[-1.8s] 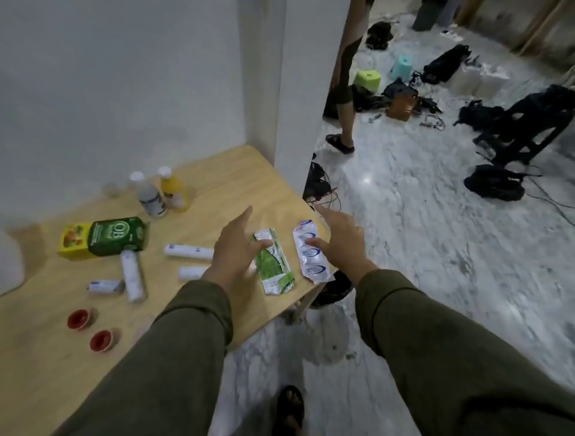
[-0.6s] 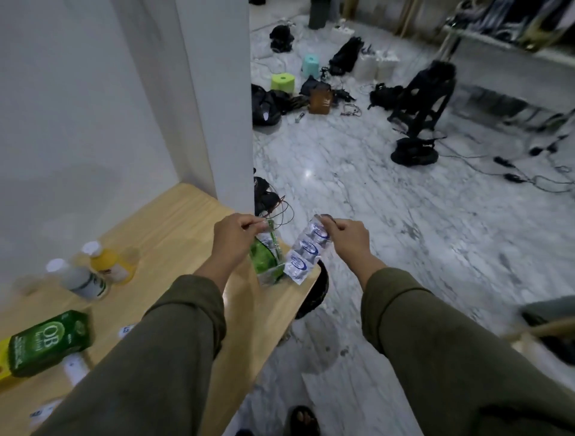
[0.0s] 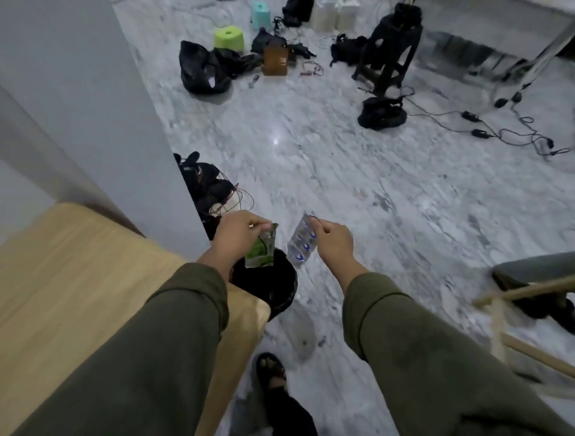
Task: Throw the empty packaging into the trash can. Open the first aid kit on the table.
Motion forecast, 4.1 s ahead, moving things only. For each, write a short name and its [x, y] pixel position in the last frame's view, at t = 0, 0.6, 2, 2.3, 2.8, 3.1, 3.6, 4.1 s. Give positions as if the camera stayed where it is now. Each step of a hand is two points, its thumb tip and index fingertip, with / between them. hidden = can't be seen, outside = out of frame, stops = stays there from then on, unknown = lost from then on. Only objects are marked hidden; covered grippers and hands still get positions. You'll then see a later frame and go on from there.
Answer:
silver and blue pill strip: [302, 242] [282, 262] hidden hidden hidden hidden hidden hidden
left hand: [269, 224]/[269, 223] [273, 242]/[271, 233] [60, 315]/outside outside unknown
right hand: [315, 216]/[313, 229] [287, 238]/[295, 234] [155, 273]/[171, 189] outside unknown

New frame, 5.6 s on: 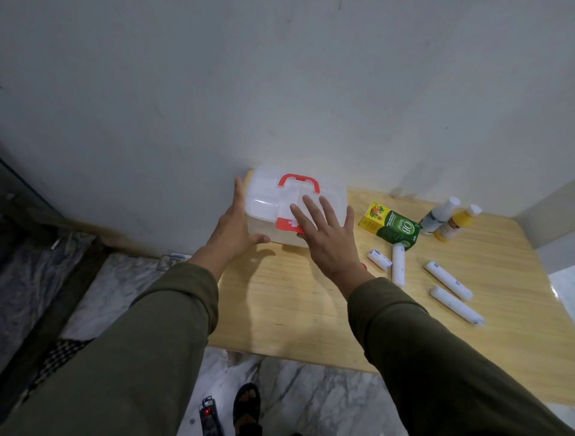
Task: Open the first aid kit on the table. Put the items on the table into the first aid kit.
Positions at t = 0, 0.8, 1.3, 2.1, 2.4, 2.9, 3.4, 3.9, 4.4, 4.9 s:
white first aid box with clear lid: [289, 209] [294, 193] [294, 194] [297, 198] [297, 199] [298, 201] [292, 196] stops
green and yellow medicine carton: [390, 225] [390, 225] [390, 225] [390, 225] [390, 225] [390, 225] [390, 225] [390, 225] [387, 221] [398, 179]
left hand: [272, 238]/[235, 176] [273, 203]/[253, 170] [263, 204]/[246, 177] [262, 206]/[246, 179] [262, 206]/[247, 179] [276, 196]/[257, 166] [360, 194]/[350, 160] [359, 235]/[342, 189] [357, 234]/[340, 188] [356, 217]/[332, 175]
right hand: [304, 235]/[298, 205] [301, 157]/[307, 128] [299, 142]/[302, 116] [313, 130]/[320, 101] [314, 130]/[320, 101] [323, 130]/[329, 101] [399, 180]/[418, 149] [400, 238]/[419, 204] [397, 235]/[407, 204] [398, 198]/[416, 181]

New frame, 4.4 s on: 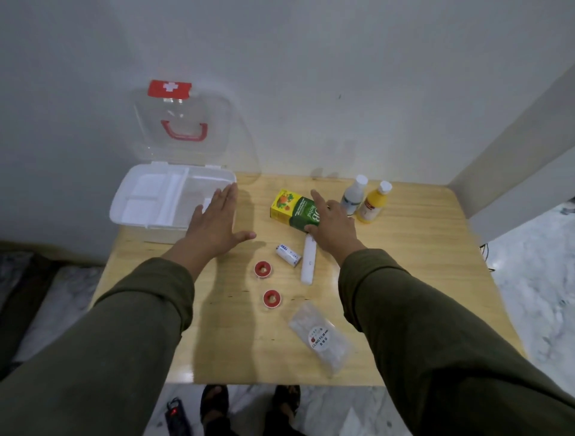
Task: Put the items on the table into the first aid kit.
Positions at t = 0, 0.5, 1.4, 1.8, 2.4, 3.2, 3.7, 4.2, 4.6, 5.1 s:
green and yellow medicine carton: [296, 210] [290, 165] [207, 193] [205, 194] [199, 197] [193, 204] [193, 202] stops
clear plastic bag with round label: [319, 336] [319, 336] [319, 336] [319, 336] [319, 336] [319, 336] [319, 336] [319, 336] [317, 319] [312, 298]
left hand: [255, 231]/[231, 181] [244, 214]/[215, 168] [180, 225]/[159, 170] [180, 224]/[159, 172] [180, 224]/[160, 173] [180, 222]/[163, 173] [210, 223]/[195, 176] [226, 241]/[211, 193] stops
right hand: [307, 225]/[316, 189] [290, 186]/[312, 163] [183, 203]/[198, 150] [185, 208]/[194, 159] [172, 192]/[191, 162] [174, 180]/[198, 156] [227, 196]/[254, 170] [268, 293]/[302, 245] [292, 367]/[316, 295] [300, 324]/[328, 263]

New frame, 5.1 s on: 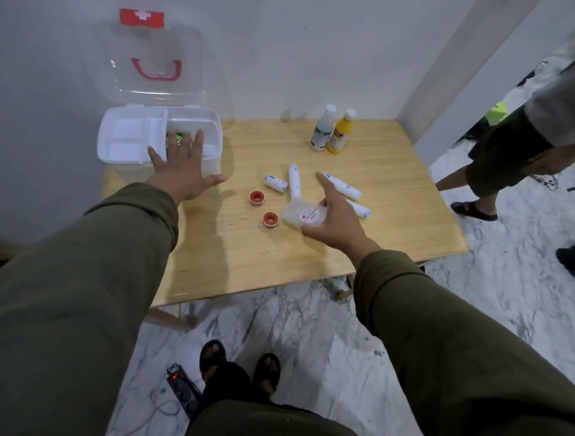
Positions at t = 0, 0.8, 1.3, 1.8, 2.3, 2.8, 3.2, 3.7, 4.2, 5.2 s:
clear plastic bag with round label: [305, 215] [208, 136] [196, 152] hidden hidden hidden hidden [173, 162] [173, 162] hidden
grey bottle with white cap: [323, 129] [323, 129] [323, 129] [323, 129] [323, 129] [323, 129] [323, 129] [323, 129] [326, 130] [226, 88]
yellow bottle with white cap: [341, 132] [341, 132] [341, 132] [341, 132] [341, 132] [341, 132] [341, 132] [341, 132] [340, 131] [255, 90]
left hand: [225, 174]/[198, 129] [164, 167]/[128, 112] [164, 169]/[130, 118] [166, 169]/[132, 120] [165, 170]/[132, 121] [183, 141]/[161, 87] [281, 130]/[284, 90] [324, 128]/[332, 107] [331, 115]/[336, 106] [228, 65]/[233, 55]
right hand: [302, 226]/[318, 173] [182, 146]/[181, 75] [161, 154]/[173, 113] [151, 130]/[174, 117] [138, 135]/[165, 121] [190, 102]/[207, 70] [324, 122]/[328, 89] [348, 132]/[350, 114] [347, 120]/[349, 112] [257, 69]/[265, 59]

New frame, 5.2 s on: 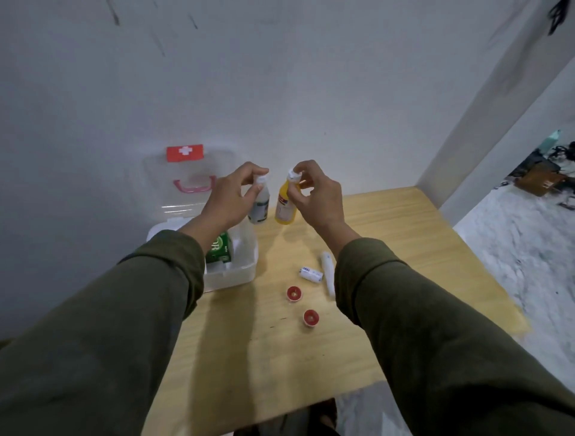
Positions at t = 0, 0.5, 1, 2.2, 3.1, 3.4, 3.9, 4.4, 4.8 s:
grey bottle with white cap: [260, 200] [228, 215] [231, 224] hidden [235, 220] stops
yellow bottle with white cap: [287, 200] [241, 221] [238, 237] [241, 241] stops
long white bandage roll: [329, 274] [329, 274] [329, 274] [329, 274] [328, 273] [328, 272] [318, 226] [230, 217] [217, 242]
long white bandage roll: [375, 268] [375, 268] [375, 268] hidden [374, 268] [374, 262] [356, 232] [276, 219] [243, 240]
left hand: [262, 184]/[266, 173] [228, 201]/[233, 191] [231, 213]/[237, 205] [259, 201]/[263, 192] [337, 265]/[325, 248] [334, 263]/[330, 250] [321, 222]/[318, 206] [234, 215]/[230, 193] [221, 239]/[219, 221]
right hand: [289, 185]/[296, 175] [242, 208]/[248, 197] [240, 232]/[243, 206] [298, 234]/[304, 214] [360, 266]/[351, 252] [362, 254]/[353, 248] [354, 222]/[349, 211] [278, 210]/[282, 196] [245, 234]/[247, 224]

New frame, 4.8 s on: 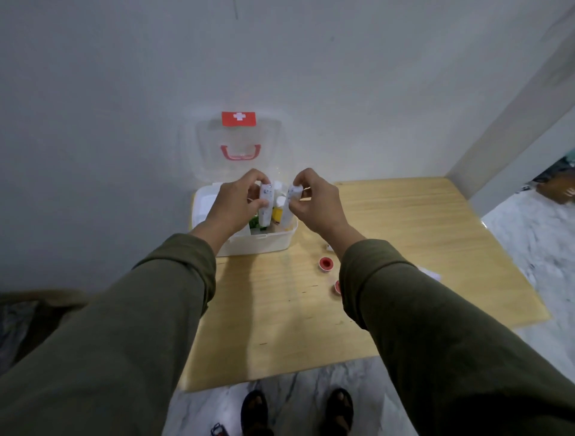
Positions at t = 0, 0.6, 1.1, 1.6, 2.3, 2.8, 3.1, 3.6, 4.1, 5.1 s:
long white bandage roll: [265, 205] [273, 220] [274, 219] [270, 221] [273, 224] [276, 227] [276, 227] [276, 227] [276, 227] hidden
long white bandage roll: [290, 205] [287, 218] [288, 220] [285, 221] [285, 221] [285, 221] [285, 221] [285, 221] [285, 221] hidden
red tape roll: [326, 264] [326, 264] [326, 264] [326, 264] [326, 264] [326, 264] [325, 264] [331, 262] [270, 221] [204, 197]
red tape roll: [338, 288] [338, 288] [338, 288] [338, 288] [338, 288] [338, 288] [340, 284] [353, 269] [315, 213] [217, 203]
left hand: [268, 203]/[268, 186] [269, 223]/[273, 216] [269, 222]/[276, 208] [272, 231]/[275, 209] [282, 228]/[279, 201] [328, 281]/[319, 255] [330, 280]/[320, 250] [338, 270]/[328, 256] [280, 232]/[265, 214] [203, 202]/[202, 188]
right hand: [293, 200]/[296, 190] [289, 220]/[289, 211] [287, 223]/[291, 215] [285, 223]/[291, 208] [307, 228]/[312, 202] [340, 293]/[342, 269] [337, 293]/[339, 278] [350, 279]/[354, 266] [307, 227]/[315, 208] [212, 212]/[218, 195]

